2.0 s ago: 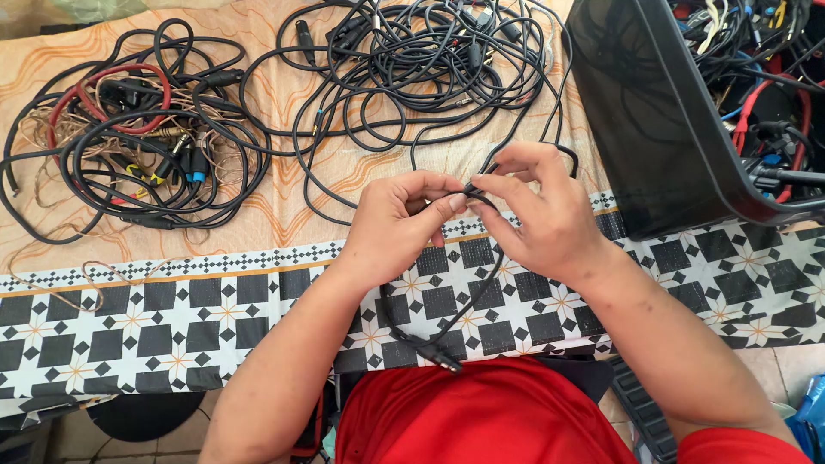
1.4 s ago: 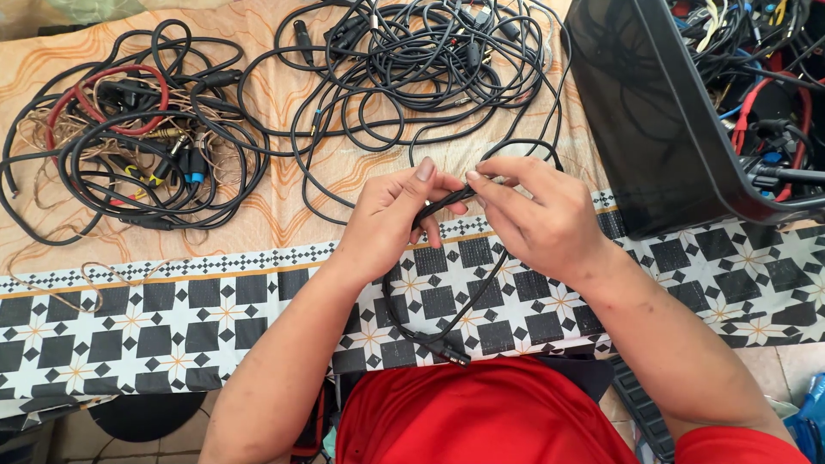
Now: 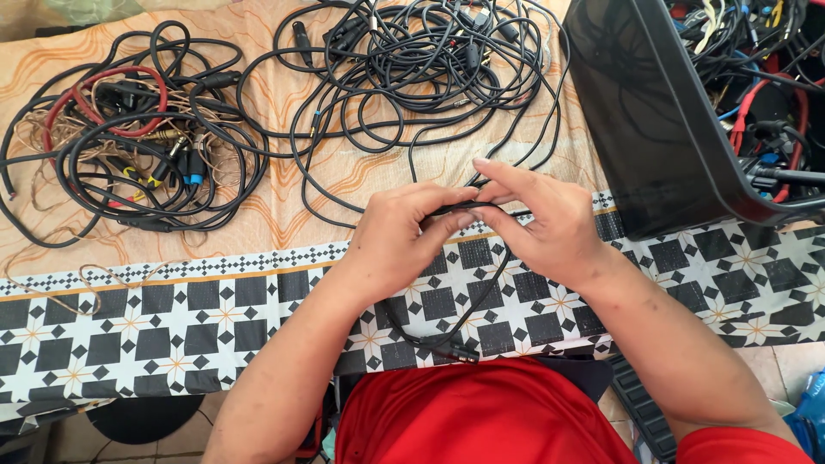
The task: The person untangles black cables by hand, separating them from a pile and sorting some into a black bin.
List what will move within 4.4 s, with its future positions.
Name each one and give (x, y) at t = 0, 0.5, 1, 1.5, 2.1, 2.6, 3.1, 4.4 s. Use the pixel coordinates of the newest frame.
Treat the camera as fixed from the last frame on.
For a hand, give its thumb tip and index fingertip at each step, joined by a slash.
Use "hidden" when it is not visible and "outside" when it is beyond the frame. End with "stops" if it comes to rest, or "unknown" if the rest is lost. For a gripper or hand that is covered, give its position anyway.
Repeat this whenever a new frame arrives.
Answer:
coiled black audio cable with XLR and jack plugs: (451, 268) (449, 265) (449, 268) (448, 259) (451, 259) (453, 256) (456, 261) (477, 264)
left hand: (471, 217)/(474, 189) (464, 214)/(464, 190) (465, 214)/(467, 206) (451, 201)/(456, 190) (460, 197)/(462, 178) (452, 204)/(460, 187) (441, 188)/(460, 185) (461, 206)/(467, 195)
right hand: (479, 207)/(481, 159) (490, 208)/(481, 155) (486, 218)/(487, 212) (477, 203)/(483, 195) (485, 207)/(487, 203) (500, 198)/(499, 187) (502, 193)/(489, 186) (471, 222)/(479, 182)

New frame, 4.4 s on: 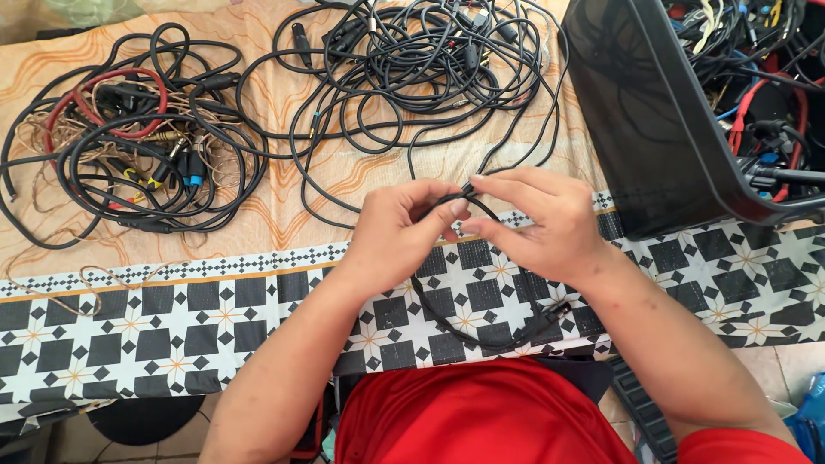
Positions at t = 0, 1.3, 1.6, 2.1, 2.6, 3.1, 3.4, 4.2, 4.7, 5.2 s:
coiled black audio cable with XLR and jack plugs: (477, 264) (475, 262) (473, 264) (469, 256) (469, 252) (474, 240) (480, 246) (478, 247) (475, 250) (471, 249)
left hand: (461, 207)/(467, 196) (458, 204)/(469, 187) (460, 215)/(472, 190) (451, 205)/(464, 193) (447, 198)/(459, 186) (457, 212)/(460, 180) (462, 218)/(459, 176) (473, 213)/(469, 181) (467, 210)/(463, 195) (463, 207)/(459, 190)
right hand: (471, 222)/(479, 183) (483, 203)/(487, 179) (481, 211)/(487, 193) (488, 217)/(480, 194) (485, 204)/(486, 192) (520, 178)/(524, 159) (503, 190)/(503, 177) (504, 178)/(504, 158) (493, 181)/(528, 134) (487, 181)/(490, 162)

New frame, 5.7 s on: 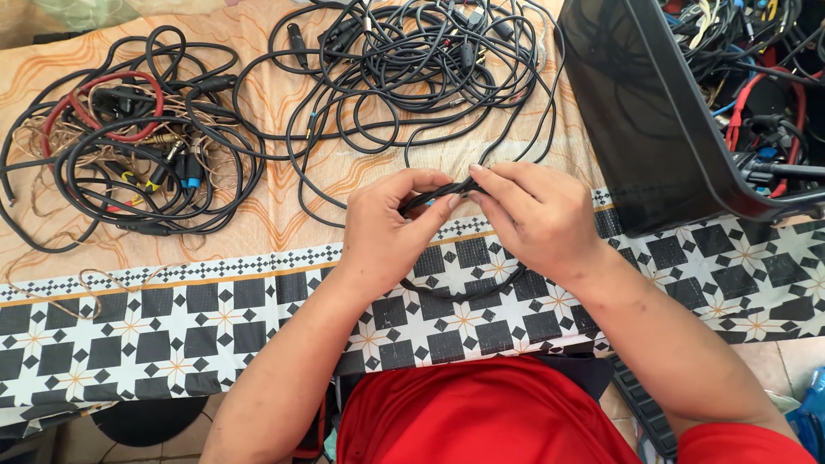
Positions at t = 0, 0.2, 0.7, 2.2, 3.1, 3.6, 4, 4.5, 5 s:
coiled black audio cable with XLR and jack plugs: (462, 241) (462, 241) (462, 239) (454, 218) (459, 254) (464, 235) (465, 228) (460, 217) (465, 225)
left hand: (454, 200)/(446, 181) (456, 204)/(447, 182) (440, 185)/(438, 180) (405, 154)/(425, 159) (459, 204)/(459, 188) (446, 188)/(450, 172) (441, 183)/(444, 170) (442, 185)/(448, 167) (446, 198)/(445, 174)
right hand: (478, 194)/(476, 168) (481, 192)/(476, 172) (482, 203)/(477, 178) (517, 169)/(508, 156) (512, 166)/(500, 148) (511, 174)/(485, 166) (512, 164)/(522, 96) (508, 177)/(495, 139) (507, 183)/(486, 154)

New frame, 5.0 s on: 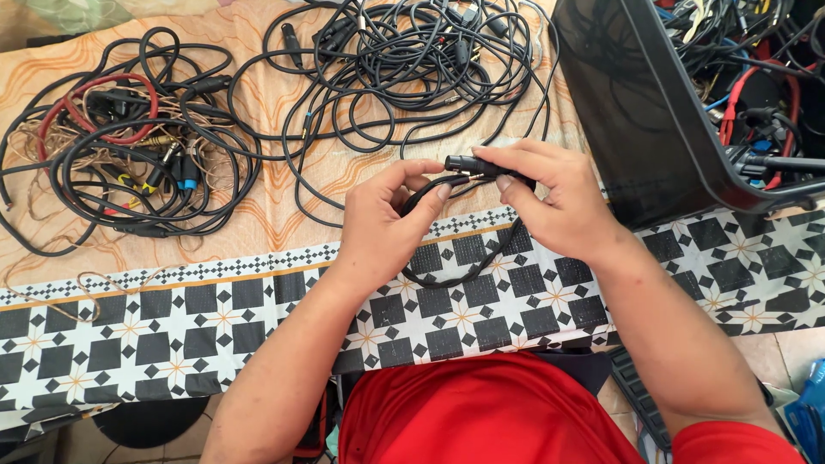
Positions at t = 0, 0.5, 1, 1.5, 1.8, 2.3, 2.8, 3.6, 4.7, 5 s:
coiled black audio cable with XLR and jack plugs: (462, 222) (457, 242) (459, 202) (470, 174) (460, 171) (447, 168) (451, 167) (477, 179) (577, 145) (695, 63)
left hand: (442, 194)/(441, 171) (457, 204)/(453, 180) (405, 155)/(441, 174) (415, 162)/(452, 151) (388, 148)/(423, 153) (381, 142)/(410, 155) (400, 141)/(417, 157) (405, 147)/(431, 164) (469, 124)/(491, 118) (583, 39)/(588, 30)
right hand: (503, 179)/(481, 150) (470, 203)/(460, 174) (511, 148)/(498, 143) (542, 130)/(500, 121) (534, 131)/(512, 118) (536, 133)/(514, 127) (519, 137)/(498, 138) (542, 145)/(539, 161) (697, 165)/(671, 158) outside/(819, 59)

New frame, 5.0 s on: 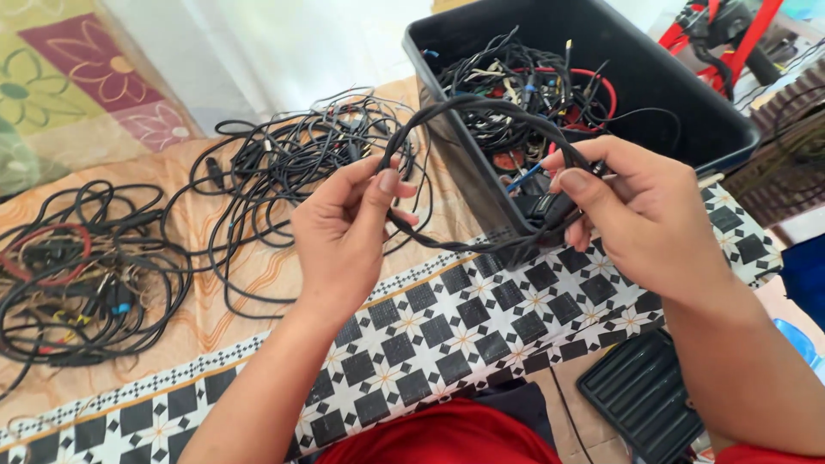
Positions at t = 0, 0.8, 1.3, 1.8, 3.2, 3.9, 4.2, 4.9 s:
coiled black audio cable with XLR and jack plugs: (482, 174) (543, 67) (501, 84) (513, 83) (511, 74) stops
thin black cable with blue-banded plug: (419, 206) (419, 206) (419, 206) (419, 206) (419, 206) (401, 193) (393, 223) (395, 250)
left hand: (389, 176)/(398, 163) (507, 160)/(474, 82) (499, 154)/(481, 91) (499, 146)/(487, 104) (488, 196)/(465, 139) (372, 242)/(369, 241) (324, 238)/(336, 231) (373, 263)/(367, 245)
right hand: (570, 177)/(554, 165) (610, 53)/(601, 62) (505, 80)/(530, 41) (480, 134)/(464, 87) (463, 60)/(452, 44) (413, 216)/(409, 207) (397, 231)/(392, 220) (372, 358)/(360, 361)

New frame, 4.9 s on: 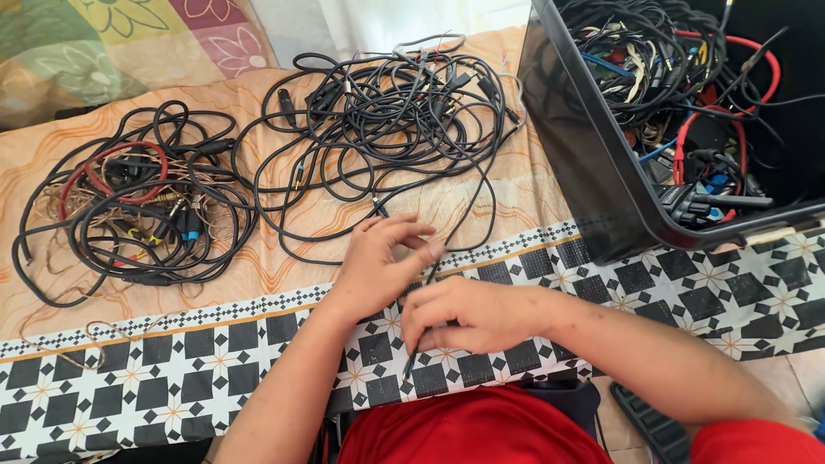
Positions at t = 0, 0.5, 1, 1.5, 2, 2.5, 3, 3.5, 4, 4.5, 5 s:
thin black cable with blue-banded plug: (458, 238) (447, 217) (416, 218) (429, 213) (421, 196) (422, 192) (427, 197) (439, 189) (444, 184) (432, 202) (441, 214)
left hand: (439, 251)/(433, 232) (410, 250)/(421, 228) (293, 232)/(311, 212) (315, 193)/(329, 194) (332, 198)/(345, 204) (325, 197)/(340, 207) (381, 226)/(358, 226) (403, 232)/(375, 241) (350, 205)/(376, 231) (207, 216)/(225, 210) (317, 199)/(329, 197)
right hand: (427, 350)/(416, 352) (441, 285)/(415, 278) (494, 174)/(500, 166) (517, 149)/(508, 145) (531, 157)/(538, 124) (501, 175)/(484, 133) (449, 225)/(437, 201) (441, 243)/(428, 201) (460, 210)/(456, 196) (505, 196)/(486, 206) (484, 297)/(482, 302)

